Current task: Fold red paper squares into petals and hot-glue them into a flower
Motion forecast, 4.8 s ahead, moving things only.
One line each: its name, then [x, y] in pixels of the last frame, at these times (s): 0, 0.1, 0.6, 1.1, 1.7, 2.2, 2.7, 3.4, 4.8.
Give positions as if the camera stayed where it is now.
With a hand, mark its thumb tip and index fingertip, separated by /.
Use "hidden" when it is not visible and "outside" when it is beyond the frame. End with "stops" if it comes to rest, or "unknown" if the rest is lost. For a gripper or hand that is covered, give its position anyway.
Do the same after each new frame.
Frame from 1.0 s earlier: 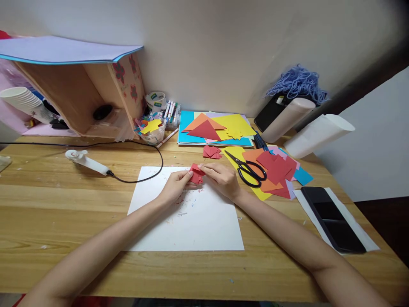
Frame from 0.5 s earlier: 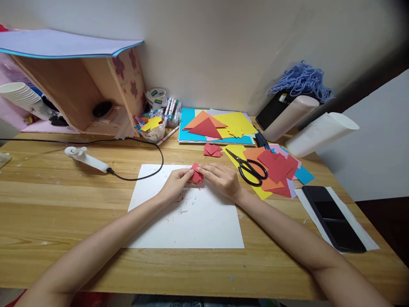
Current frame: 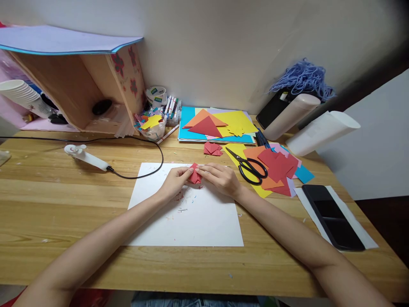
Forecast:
red folded paper petal piece: [195, 174] [196, 173] [195, 173] [197, 177] [196, 178] [197, 179] [194, 178] [195, 179] [198, 184]
left hand: [197, 168]/[200, 176] [196, 168]/[198, 176] [195, 170]/[198, 177] [199, 174]/[201, 179] [197, 172]/[197, 178] [199, 175]/[197, 177] [197, 174]/[195, 177] [196, 174]/[193, 179] [200, 176]/[195, 183]
right hand: [205, 177]/[196, 173] [206, 172]/[199, 165] [200, 171]/[203, 175] [200, 172]/[201, 175] [200, 170]/[203, 175] [200, 170]/[205, 177] [198, 178]/[202, 178] [199, 172]/[203, 182] [199, 174]/[202, 180]

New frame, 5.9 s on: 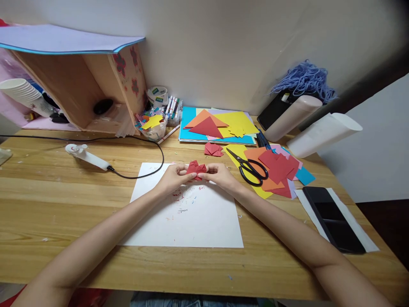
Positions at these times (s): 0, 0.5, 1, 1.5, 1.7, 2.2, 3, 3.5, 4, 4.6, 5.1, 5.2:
red folded paper petal piece: [196, 170] [196, 169] [196, 171] [196, 174] [194, 173] [194, 171] [194, 168] [194, 172] [193, 173] [196, 167] [188, 169] [179, 174]
left hand: [198, 175]/[198, 172] [198, 175]/[198, 170] [199, 178]/[198, 169] [199, 180]/[199, 171] [197, 179]/[197, 170] [197, 177]/[196, 166] [197, 174]/[194, 164] [197, 176]/[198, 169] [195, 177]/[198, 168] [189, 167]/[193, 158] [183, 166]/[188, 161] [176, 168]/[180, 167]
right hand: [198, 176]/[204, 178] [199, 176]/[203, 180] [199, 175]/[198, 178] [199, 174]/[197, 182] [200, 173]/[200, 182] [196, 183]/[195, 182] [199, 178]/[201, 181] [200, 177]/[202, 179] [201, 172]/[203, 177] [202, 166]/[207, 174] [200, 171]/[199, 176] [200, 167]/[197, 172]

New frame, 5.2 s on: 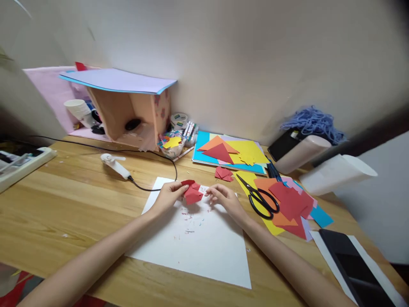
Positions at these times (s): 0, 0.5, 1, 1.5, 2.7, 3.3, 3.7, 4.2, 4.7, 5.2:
red folded paper petal piece: [192, 192] [106, 193] [102, 187] [103, 193] [105, 195] [104, 194] [101, 194] [99, 193] [92, 190] [110, 189]
white hot glue gun: [114, 165] [114, 165] [125, 164] [122, 179] [122, 180] [124, 179] [124, 179] [125, 179] [114, 160] [108, 165]
left hand: [190, 186]/[193, 185] [104, 188]/[109, 188] [92, 185]/[95, 186] [97, 188]/[99, 190] [101, 189]/[103, 192] [97, 188]/[100, 191] [95, 188]/[98, 190] [94, 188]/[95, 190] [83, 185]/[86, 188] [99, 185]/[104, 186]
right hand: [212, 189]/[208, 193] [137, 175]/[137, 171] [125, 173]/[129, 176] [124, 189]/[130, 199] [123, 191]/[131, 202] [125, 190]/[132, 200] [125, 189]/[132, 199] [125, 189]/[131, 194] [115, 172]/[120, 175] [125, 175]/[126, 170]

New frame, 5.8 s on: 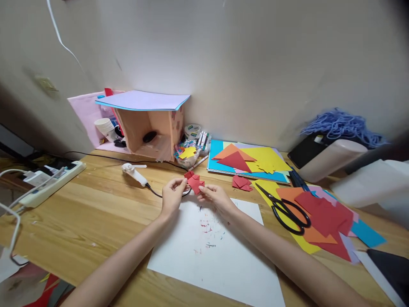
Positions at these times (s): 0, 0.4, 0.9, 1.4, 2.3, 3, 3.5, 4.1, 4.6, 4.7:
red folded paper petal piece: [194, 182] [195, 186] [195, 193] [196, 195] [198, 199] stops
left hand: [188, 179]/[187, 180] [180, 179]/[186, 180] [190, 189]/[194, 193] [193, 192]/[194, 193] [197, 200]/[196, 198] [197, 203]/[194, 191] [163, 170]/[166, 181] [195, 200]/[194, 198] stops
right hand: [199, 186]/[197, 191] [201, 189]/[201, 195] [199, 194]/[203, 198] [200, 196]/[202, 199] [199, 195]/[201, 198] [197, 196]/[200, 200] [199, 193]/[203, 199] [198, 197]/[199, 203] stops

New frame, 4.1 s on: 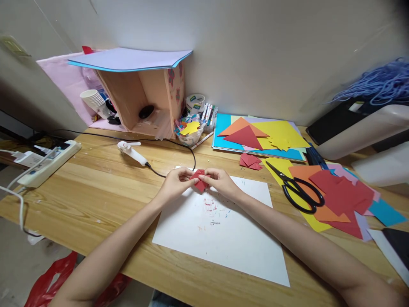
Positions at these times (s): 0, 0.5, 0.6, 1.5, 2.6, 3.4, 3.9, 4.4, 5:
red folded paper petal piece: [200, 181] [200, 180] [199, 181] [197, 180] [63, 146] [127, 167] stops
white hot glue gun: [131, 152] [131, 152] [131, 152] [131, 152] [131, 152] [162, 165] stops
left hand: [198, 180]/[197, 178] [198, 181]/[198, 177] [199, 181]/[198, 177] [193, 176]/[191, 180] [57, 153]/[65, 158] [124, 161]/[123, 169] stops
right hand: [201, 176]/[202, 183] [201, 176]/[203, 183] [200, 177]/[204, 184] [201, 177]/[199, 178] [141, 171]/[146, 158] [162, 179]/[161, 175] stops

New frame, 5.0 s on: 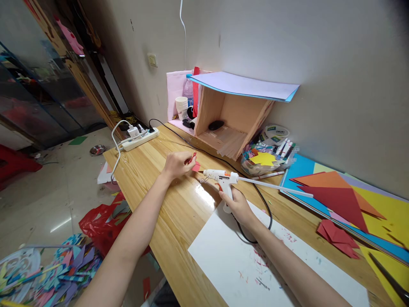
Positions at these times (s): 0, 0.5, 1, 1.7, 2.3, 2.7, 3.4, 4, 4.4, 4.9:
red folded paper petal piece: [194, 163] [195, 164] [196, 165] [197, 163] [180, 143] [217, 189] [274, 205] stops
white hot glue gun: [223, 180] [223, 180] [224, 179] [225, 178] [199, 156] stops
left hand: [193, 159]/[187, 165] [195, 160]/[189, 167] [196, 161]/[190, 167] [195, 159]/[189, 166] [171, 145]/[174, 157] [201, 188]/[201, 192] [270, 205]/[263, 215] [269, 207]/[260, 218] [270, 209]/[263, 218] [272, 211]/[263, 219]
right hand: [220, 191]/[217, 186] [220, 190]/[217, 185] [221, 189]/[217, 183] [221, 188]/[219, 187] [198, 165]/[196, 163] [216, 180]/[215, 172] [288, 211]/[274, 213] [282, 214]/[275, 218] [280, 213]/[274, 217] [277, 216]/[271, 216]

